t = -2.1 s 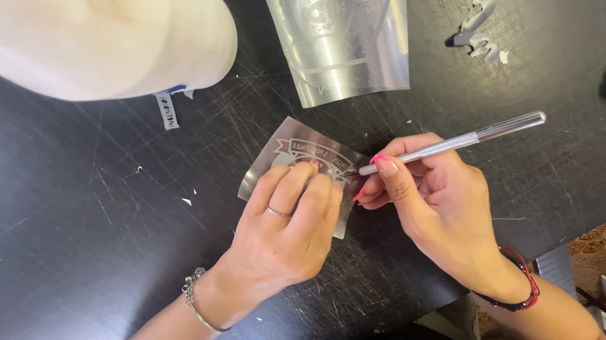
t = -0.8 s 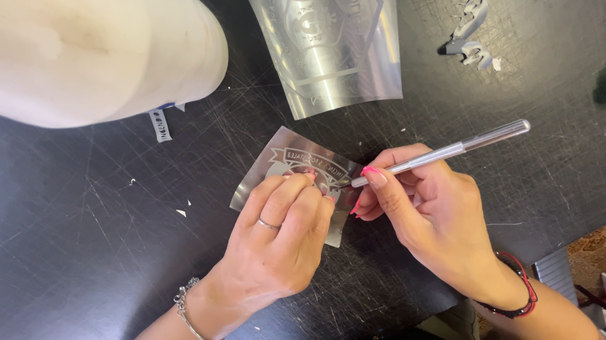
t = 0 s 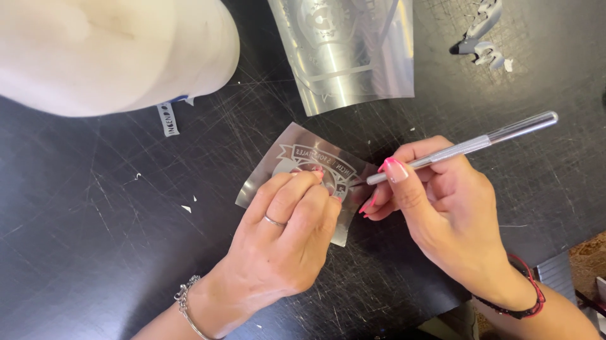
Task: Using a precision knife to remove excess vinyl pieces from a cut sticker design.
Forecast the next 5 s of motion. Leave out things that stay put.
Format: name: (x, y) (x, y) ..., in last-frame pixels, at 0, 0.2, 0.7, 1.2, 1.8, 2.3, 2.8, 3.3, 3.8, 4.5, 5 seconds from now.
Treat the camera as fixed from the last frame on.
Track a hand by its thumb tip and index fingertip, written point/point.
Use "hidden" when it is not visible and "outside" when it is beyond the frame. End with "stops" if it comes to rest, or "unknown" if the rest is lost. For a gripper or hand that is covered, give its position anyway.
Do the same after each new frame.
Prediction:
left hand: (330, 192)/(330, 200) (333, 195)/(331, 199) (325, 187)/(325, 203) (324, 187)/(323, 205) (323, 195)/(322, 209) (321, 194)/(319, 210) (320, 194)/(320, 209) (325, 198)/(318, 212) (322, 200)/(314, 214) (320, 206)/(313, 223) (313, 204)/(314, 217)
right hand: (393, 168)/(391, 170) (383, 176)/(380, 175) (393, 170)/(394, 171) (386, 176)/(386, 176) (384, 174)/(385, 175) (388, 175)/(390, 177) (382, 178)/(383, 178) (381, 178)/(382, 178) (382, 176)/(383, 177) (390, 174)/(392, 176) (382, 177)/(384, 178)

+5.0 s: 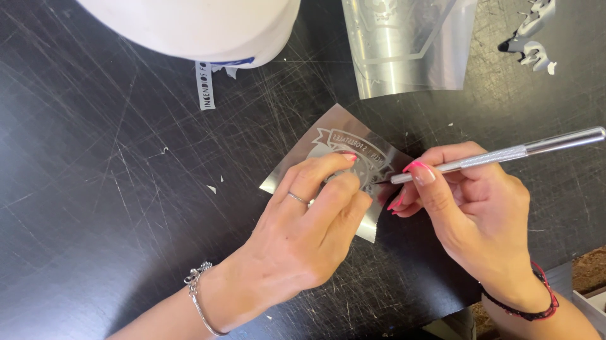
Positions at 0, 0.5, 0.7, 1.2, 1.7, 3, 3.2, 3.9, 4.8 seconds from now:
left hand: (356, 190)/(352, 204) (356, 188)/(352, 202) (357, 188)/(352, 200) (352, 191)/(350, 203) (351, 192)/(349, 204) (347, 191)/(344, 206) (347, 191)/(345, 203) (345, 194)/(344, 203) (341, 192)/(341, 208)
right hand: (418, 170)/(417, 172) (419, 169)/(417, 172) (418, 169)/(418, 170) (419, 169)/(417, 170) (418, 170)/(418, 172) (413, 173)/(413, 176) (416, 172)/(415, 175) (412, 176)/(411, 179) (430, 175)/(426, 176)

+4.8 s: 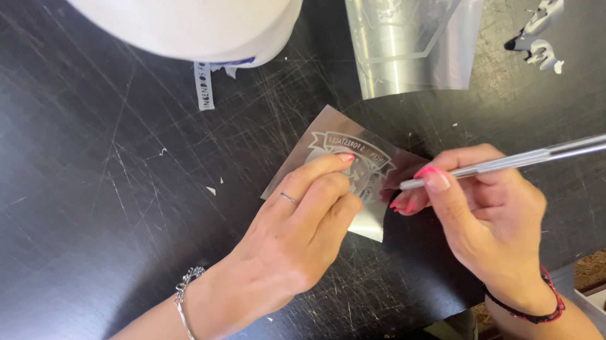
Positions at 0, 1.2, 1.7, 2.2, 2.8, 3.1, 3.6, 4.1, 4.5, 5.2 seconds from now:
silver precision knife: (500, 164) (436, 278) (432, 275) (433, 273) (430, 273) (428, 273) (427, 273) (431, 276) stops
left hand: (345, 194)/(345, 210) (338, 181)/(346, 212) (347, 181)/(352, 206) (351, 177)/(354, 199) (353, 177)/(356, 196) (353, 178)/(361, 193) (356, 194)/(360, 202) (351, 189)/(356, 204) stops
right hand: (435, 176)/(430, 177) (396, 223)/(412, 237) (393, 224)/(408, 234) (394, 221)/(409, 230) (391, 221)/(407, 232) (390, 221)/(407, 233) (387, 224)/(407, 233) (391, 226)/(407, 234) stops

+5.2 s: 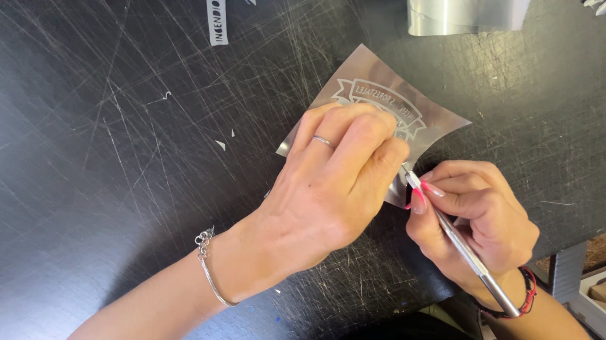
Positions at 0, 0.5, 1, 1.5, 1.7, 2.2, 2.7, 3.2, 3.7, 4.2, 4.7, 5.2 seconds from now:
silver precision knife: (461, 242) (456, 242) (455, 241) (456, 243) (455, 242) (453, 241) (456, 242) (447, 240) (440, 237) (459, 244) (517, 223) (542, 171)
left hand: (385, 140)/(386, 158) (384, 138)/(388, 154) (384, 139)/(389, 155) (381, 139)/(388, 153) (384, 139)/(388, 152) (386, 137)/(387, 154) (385, 138)/(388, 154) (385, 139)/(387, 154) (371, 158)/(361, 187) (375, 153)/(366, 179) (375, 153)/(375, 171) (377, 152)/(372, 171)
right hand: (418, 190)/(434, 198) (414, 187)/(433, 202) (413, 187)/(432, 200) (415, 188)/(432, 201) (415, 188)/(432, 202) (413, 187)/(431, 200) (416, 189)/(434, 204) (410, 186)/(420, 199) (408, 186)/(419, 199) (422, 199)/(439, 212) (455, 199)/(481, 188) (459, 169)/(487, 168)

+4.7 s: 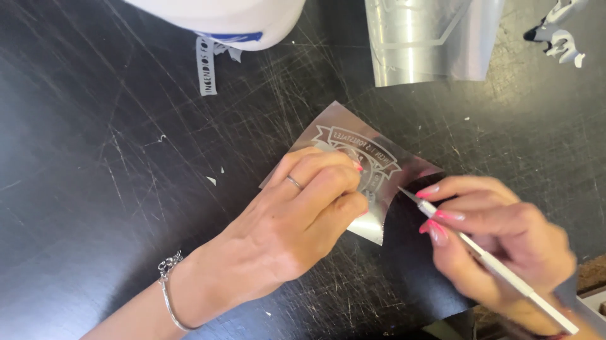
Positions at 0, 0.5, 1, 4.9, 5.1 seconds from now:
silver precision knife: (487, 260) (503, 215) (480, 240) hidden hidden
small clear vinyl sheet with badge design: (347, 174) (343, 169) (334, 170) (329, 185) (328, 192)
left hand: (348, 196)/(350, 211) (351, 193)/(348, 210) (344, 204)/(323, 221) (325, 214)/(302, 239) (326, 220)/(299, 246)
right hand: (431, 233)/(453, 224) (429, 209)/(455, 209) (417, 237)/(437, 235) unknown

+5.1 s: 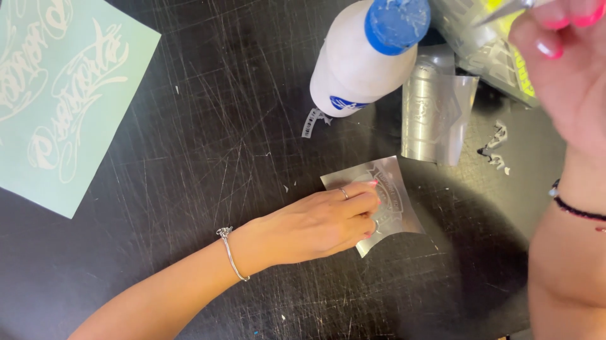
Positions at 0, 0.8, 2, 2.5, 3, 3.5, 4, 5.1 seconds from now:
silver precision knife: hidden (443, 294) (435, 266) (434, 264) (434, 261) (434, 262) (442, 260) (441, 260)
small clear vinyl sheet with badge design: (371, 203) (374, 190) (373, 190) (373, 191) stops
left hand: (366, 221)/(345, 236) (371, 206)/(355, 222) (373, 205)/(360, 221) (378, 201)/(357, 214) (375, 210)/(360, 222) (373, 212)/(354, 222) (374, 203)/(357, 215) (375, 205)/(359, 216)

